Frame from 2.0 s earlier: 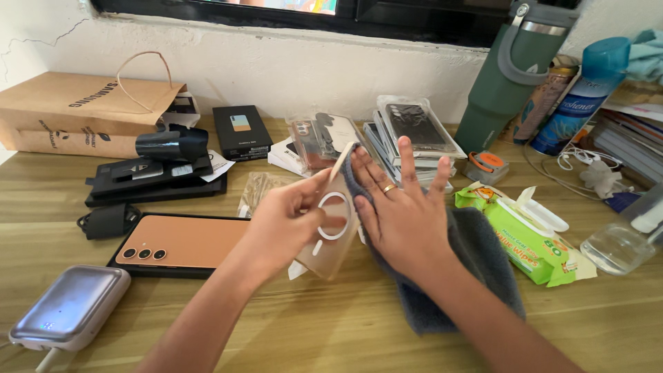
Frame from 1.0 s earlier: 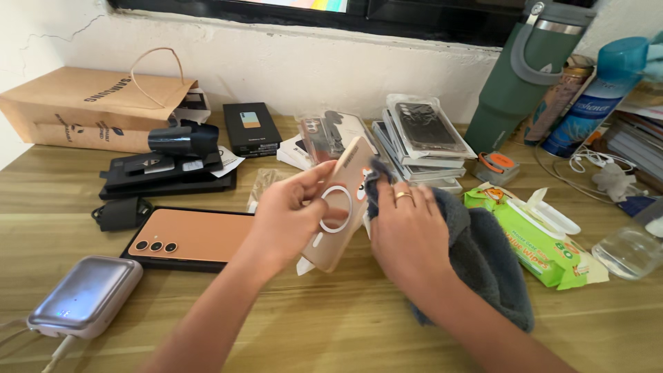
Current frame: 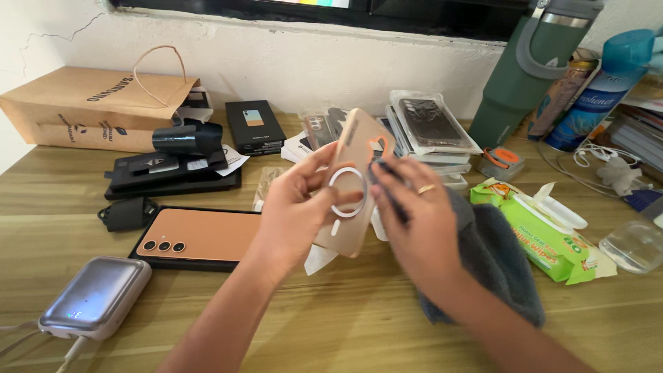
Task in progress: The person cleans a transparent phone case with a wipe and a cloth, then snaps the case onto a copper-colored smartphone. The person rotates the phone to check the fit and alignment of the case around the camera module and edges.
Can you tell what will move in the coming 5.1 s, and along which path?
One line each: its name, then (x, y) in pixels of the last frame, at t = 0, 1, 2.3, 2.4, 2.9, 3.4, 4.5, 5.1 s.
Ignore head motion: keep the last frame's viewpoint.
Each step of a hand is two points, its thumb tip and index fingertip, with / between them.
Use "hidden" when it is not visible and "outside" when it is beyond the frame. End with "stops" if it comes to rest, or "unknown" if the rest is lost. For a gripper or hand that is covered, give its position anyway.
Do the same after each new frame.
translucent phone case with magnetic ring: (349, 186) (334, 164) (359, 179) (355, 177) (329, 171) (328, 173) (319, 164) (327, 186)
dark gray microfiber cloth: (485, 257) (461, 253) (464, 255) (464, 255) (449, 254) (450, 259) (469, 259) (463, 260)
left hand: (334, 193)/(337, 145) (316, 184)/(315, 141) (352, 194)/(355, 161) (342, 189)/(347, 160) (309, 173)/(311, 149) (308, 167)/(308, 142) (288, 152)/(291, 130) (304, 165)/(319, 151)
right hand: (376, 190)/(378, 167) (333, 236)/(332, 191) (365, 207)/(357, 171) (355, 213)/(347, 180) (323, 259)/(306, 233) (329, 251)/(311, 241) (349, 237)/(348, 215) (367, 233)/(341, 225)

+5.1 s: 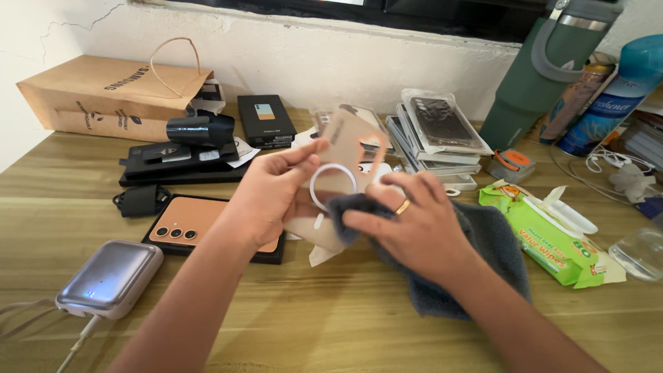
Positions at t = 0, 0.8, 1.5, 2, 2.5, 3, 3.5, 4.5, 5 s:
translucent phone case with magnetic ring: (337, 179) (333, 207) (336, 168) (314, 150) (315, 159) (336, 164) (333, 162) (349, 177) (350, 172)
dark gray microfiber cloth: (471, 257) (450, 264) (460, 261) (460, 262) (454, 261) (460, 260) stops
left hand: (315, 158)/(330, 145) (319, 179)/(336, 172) (344, 210)/(360, 190) (328, 191)/(335, 191) (318, 197)/(327, 194) (348, 208)/(358, 186) (335, 197)/(341, 184) (340, 183)/(342, 166) (321, 180)/(334, 159)
right hand: (375, 228)/(349, 218) (405, 201)/(390, 185) (381, 203)/(383, 183) (377, 214)/(371, 190) (383, 216)/(369, 196) (375, 218)/(375, 193) (367, 221)/(370, 194) (374, 217)/(381, 190) (378, 207)/(382, 182)

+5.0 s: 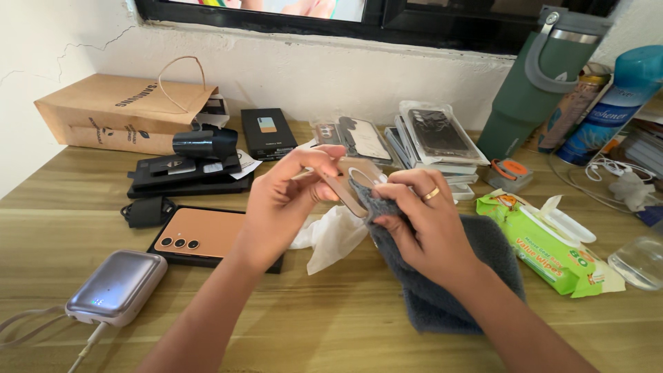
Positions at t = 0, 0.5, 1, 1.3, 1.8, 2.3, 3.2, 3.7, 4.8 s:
translucent phone case with magnetic ring: (349, 183) (341, 184) (317, 181) (320, 179) (334, 181) (366, 173) (367, 160) (362, 161) (341, 192)
dark gray microfiber cloth: (458, 269) (453, 267) (449, 269) (448, 269) (450, 267) (451, 262) (467, 257) (447, 257) (461, 263)
left hand: (321, 192)/(333, 172) (306, 175)/(304, 166) (259, 156)/(263, 147) (262, 156)/(269, 150) (273, 164)/(281, 165) (319, 172)/(328, 160) (334, 175)/(337, 153) (311, 161)/(320, 148) (306, 157)/(326, 141)
right hand: (376, 217)/(379, 192) (379, 214)/(379, 190) (382, 217)/(378, 194) (383, 216)/(384, 189) (396, 207)/(395, 192) (435, 173)/(429, 164) (378, 223)/(362, 169) (417, 204)/(433, 138) (365, 220)/(369, 179)

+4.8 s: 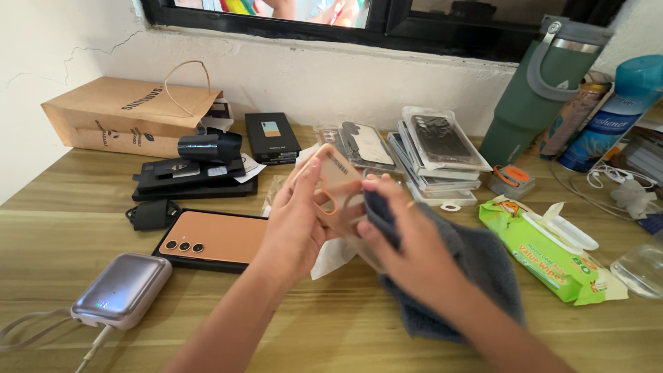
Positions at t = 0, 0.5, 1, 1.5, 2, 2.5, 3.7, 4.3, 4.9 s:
translucent phone case with magnetic ring: (344, 199) (338, 194) (359, 227) (369, 238) (377, 229) (324, 208) (363, 225) (373, 236) (373, 236)
dark gray microfiber cloth: (463, 271) (458, 269) (468, 274) (477, 281) (470, 293) (470, 296) (476, 278) stops
copper-colored smartphone: (221, 237) (221, 237) (221, 237) (221, 237) (221, 237) (221, 237) (221, 237) (221, 237) (199, 243)
left hand: (310, 164)/(330, 149) (300, 165)/(328, 158) (314, 171)/(358, 170) (345, 182)/(371, 179) (343, 180)/(366, 173) (274, 153)/(298, 158) (294, 209)/(286, 186) (241, 283)/(225, 213) (193, 285)/(176, 211)
right hand: (368, 227)/(372, 187) (350, 269)/(312, 240) (378, 219)/(374, 175) (377, 225)/(373, 184) (397, 205)/(389, 167) (384, 227)/(387, 216) (352, 260)/(376, 200) (259, 282)/(283, 216) (251, 285)/(272, 216)

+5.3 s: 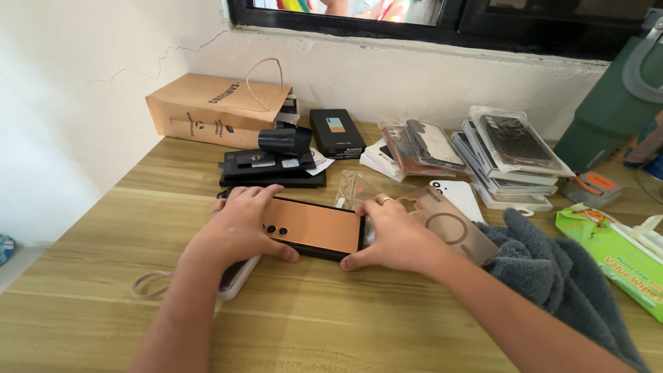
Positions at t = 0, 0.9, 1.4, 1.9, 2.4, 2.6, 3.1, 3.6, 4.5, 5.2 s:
translucent phone case with magnetic ring: (448, 226) (448, 226) (448, 226) (448, 226) (448, 226) (448, 226) (487, 233) (505, 208) (486, 201) (477, 202)
copper-colored smartphone: (309, 225) (314, 223) (318, 222) (378, 187) (456, 181) (457, 190) (447, 186) (448, 188) (481, 203) (507, 203)
left hand: (292, 266)/(277, 189) (294, 267)/(285, 192) (292, 267)/(288, 188) (350, 196)/(304, 142) (436, 183)/(405, 159) (436, 191)/(405, 163) (421, 190)/(395, 158) (423, 188)/(398, 154) (459, 196)/(437, 164) (455, 192)/(443, 166)
right hand: (345, 270)/(359, 216) (348, 223)/(355, 205) (361, 204)/(356, 209) (432, 192)/(422, 198) (499, 209)/(487, 212) (496, 219)/(483, 217) (489, 270)/(507, 208) (509, 235)/(530, 195) (492, 250)/(529, 196) (485, 257)/(511, 200)

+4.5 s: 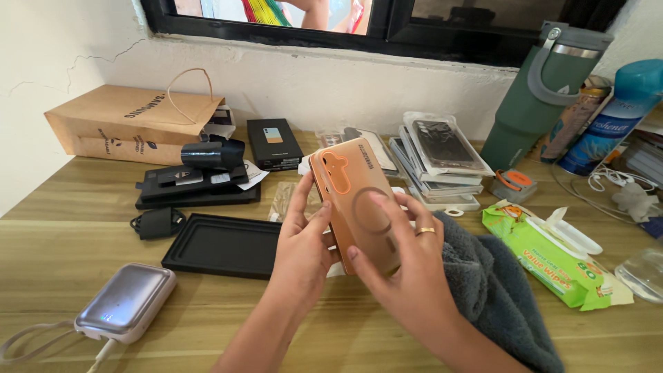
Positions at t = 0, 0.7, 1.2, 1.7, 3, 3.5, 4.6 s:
translucent phone case with magnetic ring: (363, 205) (360, 206) (358, 207) (353, 206) (371, 244) (368, 242) (362, 246)
copper-colored smartphone: (340, 209) (353, 208) (353, 209) (350, 207) (372, 243) (369, 241) (363, 246)
left hand: (327, 203)/(313, 173) (321, 200)/(319, 175) (326, 198)/(319, 177) (325, 198)/(315, 172) (358, 218)/(354, 188) stops
right hand: (354, 255)/(377, 199) (351, 261)/(360, 205) (349, 263)/(358, 206) (351, 251)/(369, 203) (410, 199)/(391, 203) (412, 201)/(395, 200) (419, 195)/(403, 202)

